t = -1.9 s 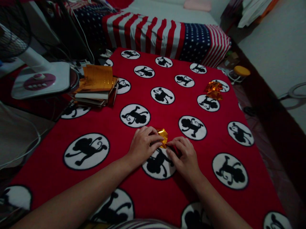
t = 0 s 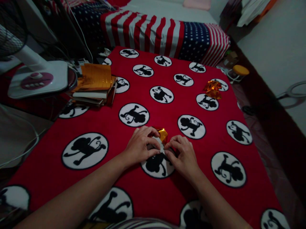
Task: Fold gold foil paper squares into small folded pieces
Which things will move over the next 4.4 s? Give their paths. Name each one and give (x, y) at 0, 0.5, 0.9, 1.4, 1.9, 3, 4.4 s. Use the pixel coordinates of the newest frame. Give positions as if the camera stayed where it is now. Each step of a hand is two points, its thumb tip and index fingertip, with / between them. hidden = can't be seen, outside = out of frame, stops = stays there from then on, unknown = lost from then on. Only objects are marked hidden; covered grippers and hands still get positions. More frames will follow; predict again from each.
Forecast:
left hand: (159, 151)/(161, 149) (160, 147)/(159, 147) (160, 144)/(158, 145) (159, 144)/(157, 145) (159, 143)/(158, 145) (158, 142)/(157, 144) (159, 142)/(163, 141)
right hand: (167, 150)/(166, 150) (166, 149)/(166, 150) (167, 148)/(167, 150) (167, 147)/(167, 150) (167, 148)/(169, 147) (166, 148)/(165, 142) (172, 155)/(165, 147)

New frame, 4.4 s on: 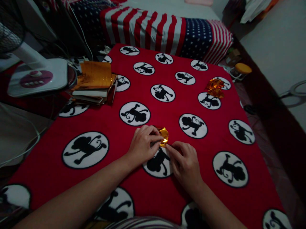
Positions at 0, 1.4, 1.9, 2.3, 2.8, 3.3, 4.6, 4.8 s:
small folded gold foil paper: (164, 137) (158, 138) (158, 142) (158, 143) (157, 143) (158, 140) (158, 138) (158, 137)
left hand: (160, 142)/(164, 140) (146, 132)/(158, 135) (144, 151)/(156, 146) (145, 152)/(154, 147) (150, 152)/(154, 147) (150, 149)/(154, 145) (152, 139)/(150, 141) (152, 137)/(149, 140)
right hand: (173, 154)/(166, 146) (167, 143)/(165, 141) (170, 148)/(165, 147) (167, 150)/(162, 149) (165, 150)/(163, 148) (168, 147)/(163, 146) (167, 139)/(168, 141) (167, 138)/(168, 141)

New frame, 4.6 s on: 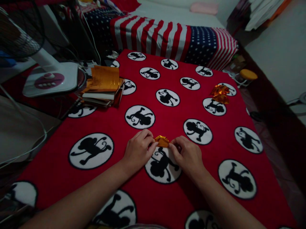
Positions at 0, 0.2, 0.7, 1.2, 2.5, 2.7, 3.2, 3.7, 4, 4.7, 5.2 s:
left hand: (156, 143)/(154, 145) (156, 141)/(153, 144) (157, 141)/(154, 143) (156, 139)/(152, 142) (162, 143)/(162, 135) (162, 142)/(163, 138) (160, 136)/(161, 133) (159, 138)/(157, 137) (159, 137)/(157, 132) (160, 132)/(161, 141) (162, 141)/(162, 144)
right hand: (171, 144)/(171, 146) (171, 143)/(172, 145) (171, 143)/(173, 147) (169, 142)/(172, 147) (173, 141)/(174, 137) (168, 142)/(168, 139) (170, 140)/(169, 141) (168, 144)/(164, 144) (166, 147)/(165, 148) (166, 138)/(167, 139) (167, 137)/(167, 138)

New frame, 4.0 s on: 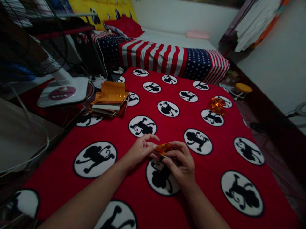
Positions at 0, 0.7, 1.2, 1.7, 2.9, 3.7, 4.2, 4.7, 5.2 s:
small folded gold foil paper: (163, 149) (165, 155) (166, 156) (166, 156) (162, 150) (162, 147) (162, 144) stops
left hand: (161, 145)/(159, 142) (162, 141)/(163, 150) (164, 150)/(164, 153) (164, 149)/(162, 156) (154, 148)/(156, 150) (157, 155)/(158, 152) (157, 144)/(154, 148) (157, 143)/(153, 145) (157, 144)/(156, 141)
right hand: (168, 156)/(166, 157) (168, 147)/(169, 148) (168, 146)/(168, 148) (168, 147)/(169, 148) (171, 156)/(167, 151) (171, 152)/(167, 152) (169, 146)/(170, 149) (169, 146)/(170, 147) (167, 145)/(169, 148)

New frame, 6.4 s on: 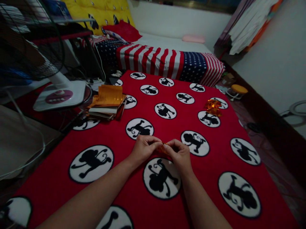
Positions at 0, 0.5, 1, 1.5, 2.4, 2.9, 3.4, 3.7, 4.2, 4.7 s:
small folded gold foil paper: (163, 149) (164, 147) (163, 148) (166, 148) (166, 152) (163, 143) (163, 143) (163, 146) (164, 145) (161, 144)
left hand: (162, 143)/(163, 144) (163, 143)/(162, 143) (164, 148)/(164, 145) (160, 144)/(161, 145) (163, 147)/(161, 152) (159, 141)/(159, 147) (160, 141)/(159, 147) (162, 143)/(162, 144) (161, 143)/(162, 144) (159, 139)/(159, 141)
right hand: (164, 145)/(166, 149) (168, 144)/(169, 147) (168, 143)/(167, 147) (171, 143)/(170, 147) (167, 145)/(166, 150) (166, 147)/(166, 141) (167, 145)/(165, 146) (163, 146)/(162, 148) stops

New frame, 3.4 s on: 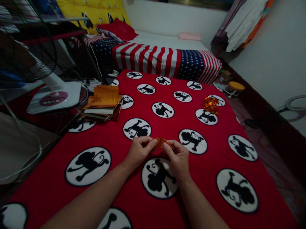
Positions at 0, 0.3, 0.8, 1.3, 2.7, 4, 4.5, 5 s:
small folded gold foil paper: (160, 143) (160, 145) (161, 144) (158, 144) (160, 145) (163, 153) stops
left hand: (157, 141)/(156, 147) (159, 142)/(159, 144) (158, 143)/(159, 143) (156, 139)/(156, 141) (158, 141)/(157, 142) (162, 147)/(159, 143) (159, 142)/(156, 149) (164, 148)/(161, 153)

